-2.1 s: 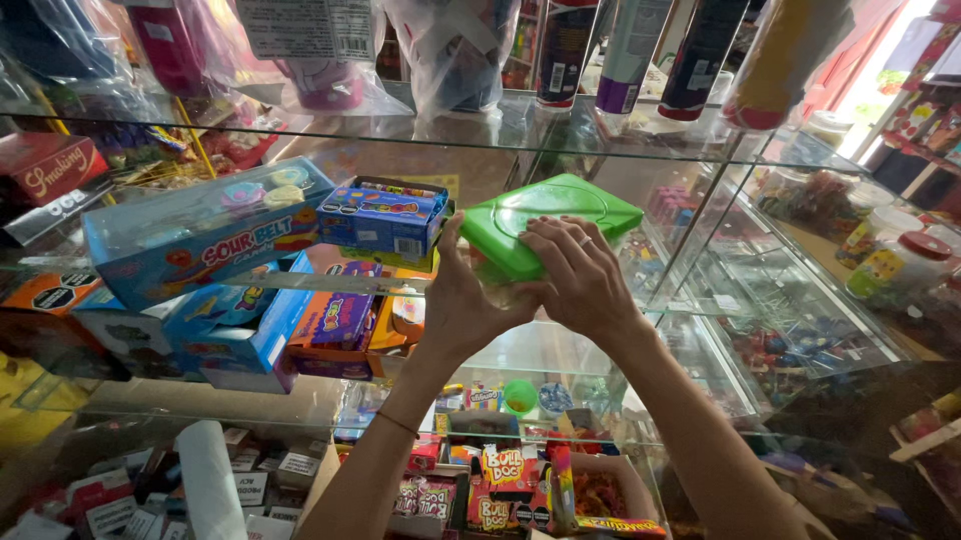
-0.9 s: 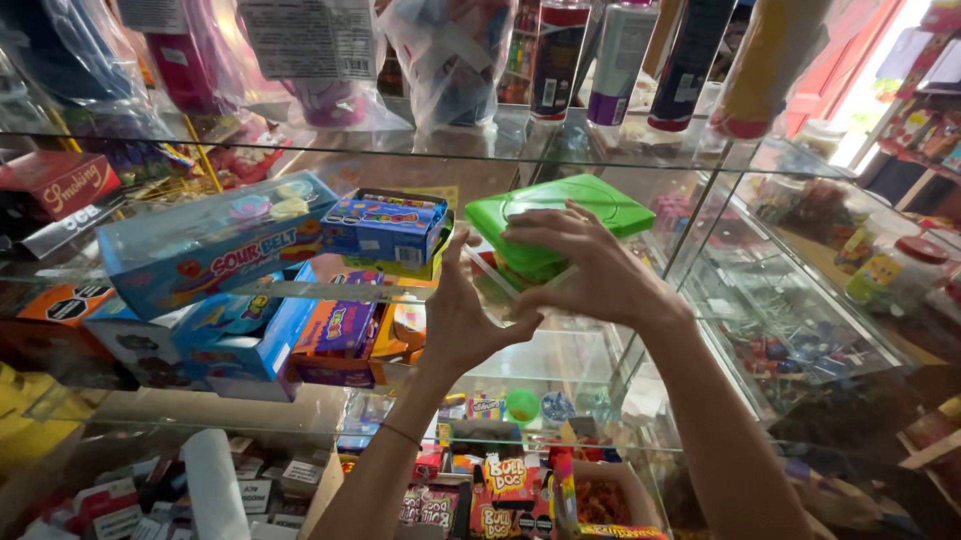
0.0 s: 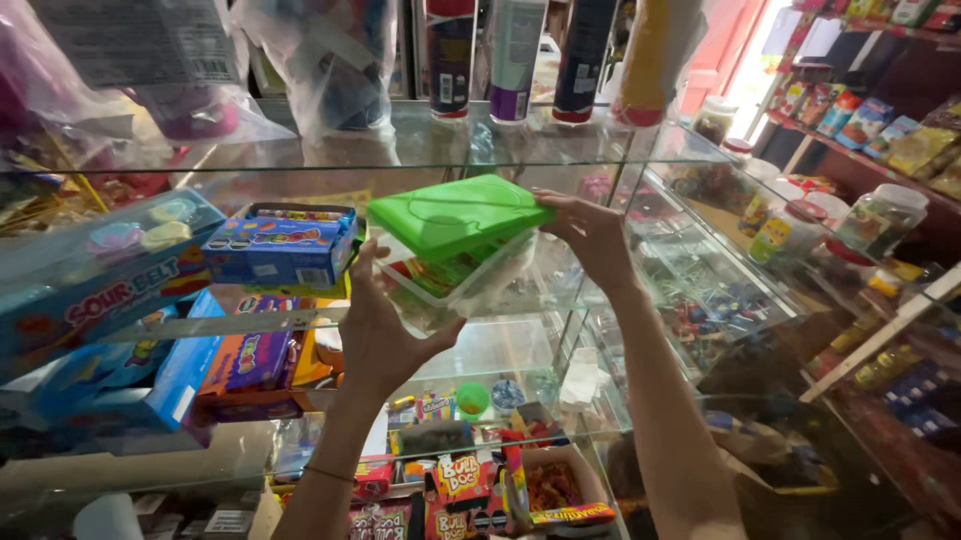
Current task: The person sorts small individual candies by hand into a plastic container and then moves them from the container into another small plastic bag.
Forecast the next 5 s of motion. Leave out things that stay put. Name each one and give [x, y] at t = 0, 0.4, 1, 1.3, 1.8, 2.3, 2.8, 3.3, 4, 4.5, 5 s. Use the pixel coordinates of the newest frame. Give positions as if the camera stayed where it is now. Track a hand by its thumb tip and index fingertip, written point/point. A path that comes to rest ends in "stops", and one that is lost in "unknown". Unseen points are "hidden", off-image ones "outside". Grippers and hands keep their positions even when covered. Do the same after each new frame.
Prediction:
clear plastic container: [453, 273] [443, 280] [457, 267] [477, 245] [435, 241] [417, 242] stops
green plastic lid: [459, 214] [504, 189] [494, 259] [435, 290] stops
red candy packet: hidden hidden hidden hidden hidden hidden hidden [503, 217] [552, 203] [540, 226] [535, 226]
left hand: [467, 323]/[373, 239] [435, 353]/[355, 257] [443, 362]/[353, 249] [459, 307]/[387, 219] [447, 301]/[363, 229] [427, 244]/[408, 221] [413, 209]/[415, 214] [516, 245]/[517, 236] [563, 298]/[545, 302] stops
right hand: [535, 227]/[537, 198] [573, 185]/[578, 170] [535, 241]/[531, 220] [572, 249]/[543, 219] [532, 200]/[502, 226] [527, 193]/[514, 190] [544, 193]/[529, 194] [559, 204]/[523, 190] [552, 200]/[571, 163] [546, 224]/[554, 221] [465, 196]/[472, 187]

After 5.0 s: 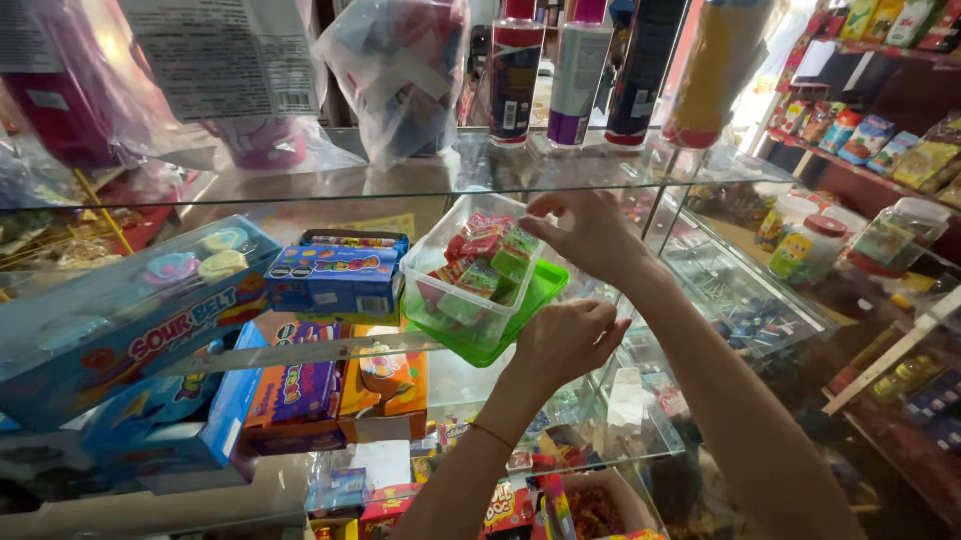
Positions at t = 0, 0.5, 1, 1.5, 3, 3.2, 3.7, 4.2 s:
green candy packet: [514, 252] [510, 250] [632, 261] [605, 261] [608, 252] stops
left hand: [623, 327]/[602, 331] [619, 326]/[603, 326] [620, 297]/[597, 290] [607, 282]/[596, 296] [614, 295]/[595, 311] [612, 294]/[595, 309] [605, 301]/[588, 321] [585, 320]/[579, 329]
right hand: [524, 223]/[527, 214] [529, 218]/[536, 183] [633, 228]/[645, 217] [607, 255]/[614, 230] [609, 246]/[603, 242] [598, 227]/[595, 218] [462, 268]/[465, 239] [478, 232]/[478, 225]

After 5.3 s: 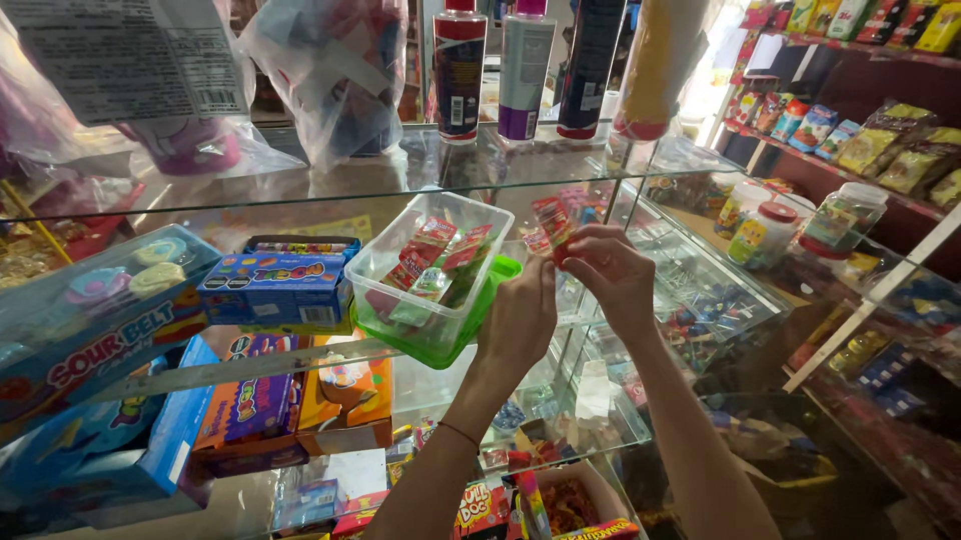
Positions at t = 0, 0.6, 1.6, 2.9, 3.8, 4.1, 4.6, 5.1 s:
red candy packet: [556, 226] [572, 227] [592, 239] [604, 240] [616, 245] stops
red candy packet: hidden hidden hidden [467, 247] [460, 241] [494, 204] [569, 244] [561, 237]
left hand: [553, 264]/[558, 274] [553, 267]/[550, 277] [563, 272]/[559, 278] [562, 274]/[557, 278] [559, 284]/[553, 286] [557, 281]/[550, 292] [561, 246]/[559, 255] [556, 257]/[555, 249]
right hand: [559, 261]/[566, 246] [572, 250]/[582, 235] [558, 259]/[562, 241] [572, 271]/[553, 249] [451, 271]/[463, 256] [508, 220]/[504, 193] [573, 260]/[561, 243] [565, 266]/[566, 238]

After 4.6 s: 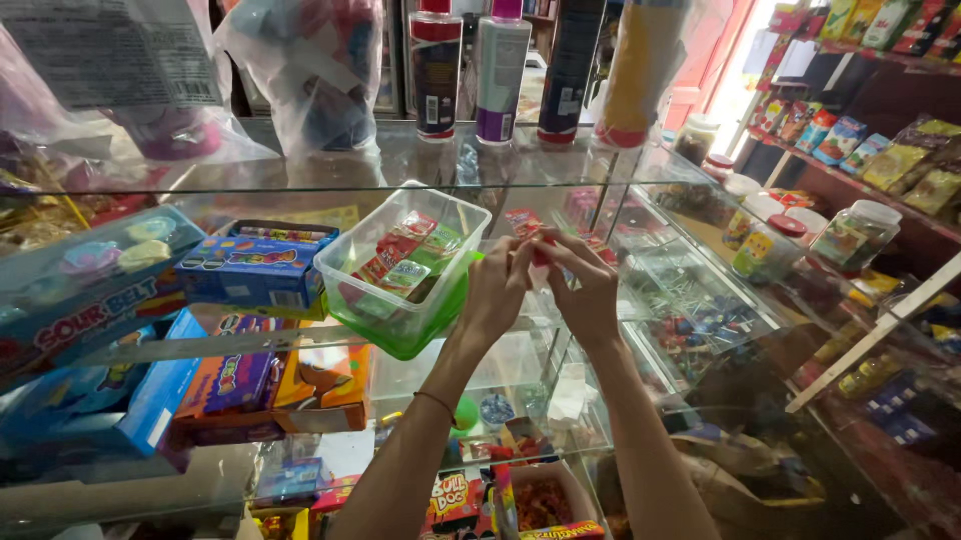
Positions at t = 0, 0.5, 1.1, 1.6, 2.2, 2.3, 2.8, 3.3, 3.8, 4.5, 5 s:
red candy packet: [538, 245] [528, 235] [544, 245] [616, 281] [608, 278] [619, 285] stops
red candy packet: hidden hidden hidden hidden hidden hidden [391, 243] [407, 230] [507, 250] [534, 247] [589, 283]
left hand: [533, 245]/[533, 254] [527, 256]/[529, 248] [542, 267]/[539, 262] [539, 259]/[536, 264] [536, 259]/[534, 266] [536, 260]/[534, 268] [522, 283]/[525, 272] [526, 282]/[529, 274] [490, 228]/[527, 250] [525, 257]/[528, 248] [519, 250]/[524, 253]
right hand: [544, 261]/[531, 243] [536, 266]/[538, 238] [533, 273]/[547, 260] [612, 312]/[616, 312] [605, 303]/[618, 291] [597, 279]/[606, 268] [420, 235]/[387, 226] [411, 227]/[400, 207] [525, 251]/[518, 240] [525, 272]/[547, 252] [587, 292]/[594, 283]

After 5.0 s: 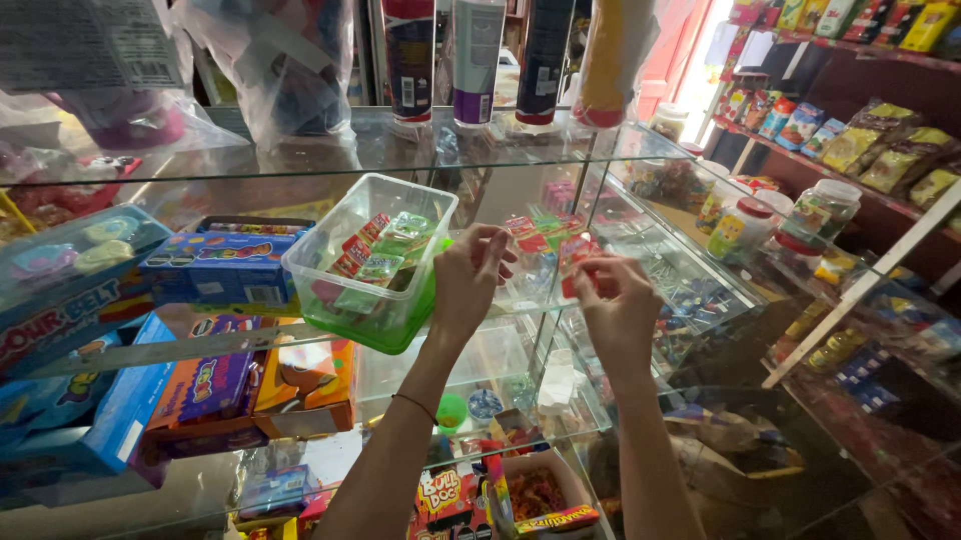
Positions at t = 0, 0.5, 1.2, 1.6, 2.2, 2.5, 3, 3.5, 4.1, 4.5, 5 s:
green candy packet: hidden hidden hidden [403, 236] [525, 215] [518, 216] [516, 217] [567, 216] [568, 219] stops
left hand: [503, 235]/[508, 237] [507, 238]/[511, 240] [393, 221]/[408, 216] [401, 234]/[391, 235] [516, 235]/[500, 227] [511, 223]/[500, 220] [497, 230]/[499, 231] [502, 235]/[506, 235] [498, 235]/[505, 237] [499, 236]/[506, 235] [494, 252]/[503, 241]
right hand: [573, 274]/[579, 265] [564, 274]/[569, 269] [488, 223]/[490, 225] [499, 221]/[501, 222] [566, 210]/[523, 236] [549, 203]/[523, 214] [513, 208]/[521, 190] [567, 220]/[576, 201] [572, 242]/[570, 236] [517, 210]/[517, 200] [382, 283]/[370, 250]

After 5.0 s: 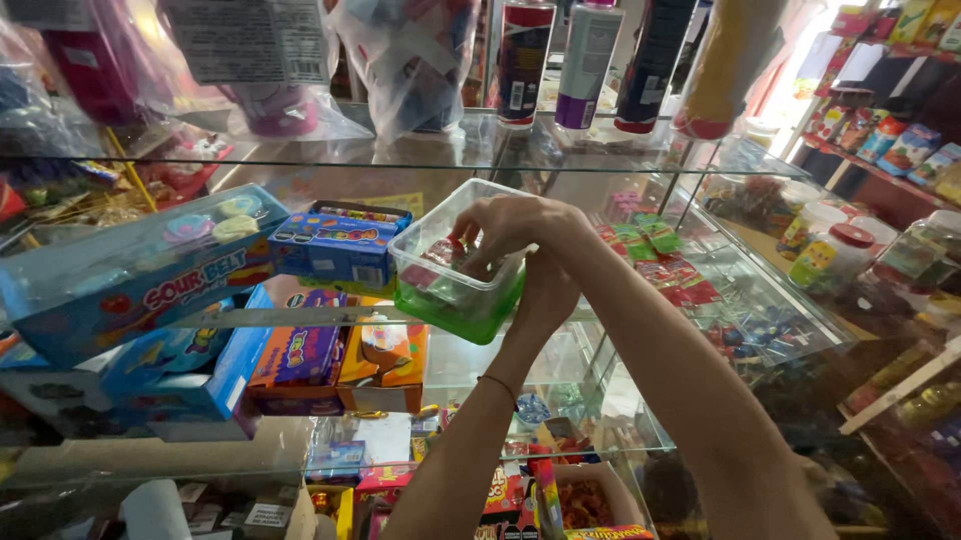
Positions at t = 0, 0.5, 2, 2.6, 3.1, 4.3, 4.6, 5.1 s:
green candy packet: hidden [461, 252] [588, 229] [631, 278] [621, 274] [648, 290] stops
red candy packet: hidden hidden hidden hidden hidden [443, 235] [558, 215] [587, 228]
left hand: [572, 257]/[581, 247] [571, 257]/[575, 262] [576, 236]/[572, 240] [578, 223]/[580, 242] [580, 226]/[581, 242] [573, 235]/[575, 245] [576, 228]/[579, 238] [583, 230]/[579, 226]
right hand: [465, 277]/[454, 244] [469, 251]/[457, 213] [576, 249]/[588, 236] [615, 295]/[629, 288] [609, 292]/[631, 291] [457, 244]/[457, 212] [566, 203]/[582, 185] [585, 221]/[598, 201]

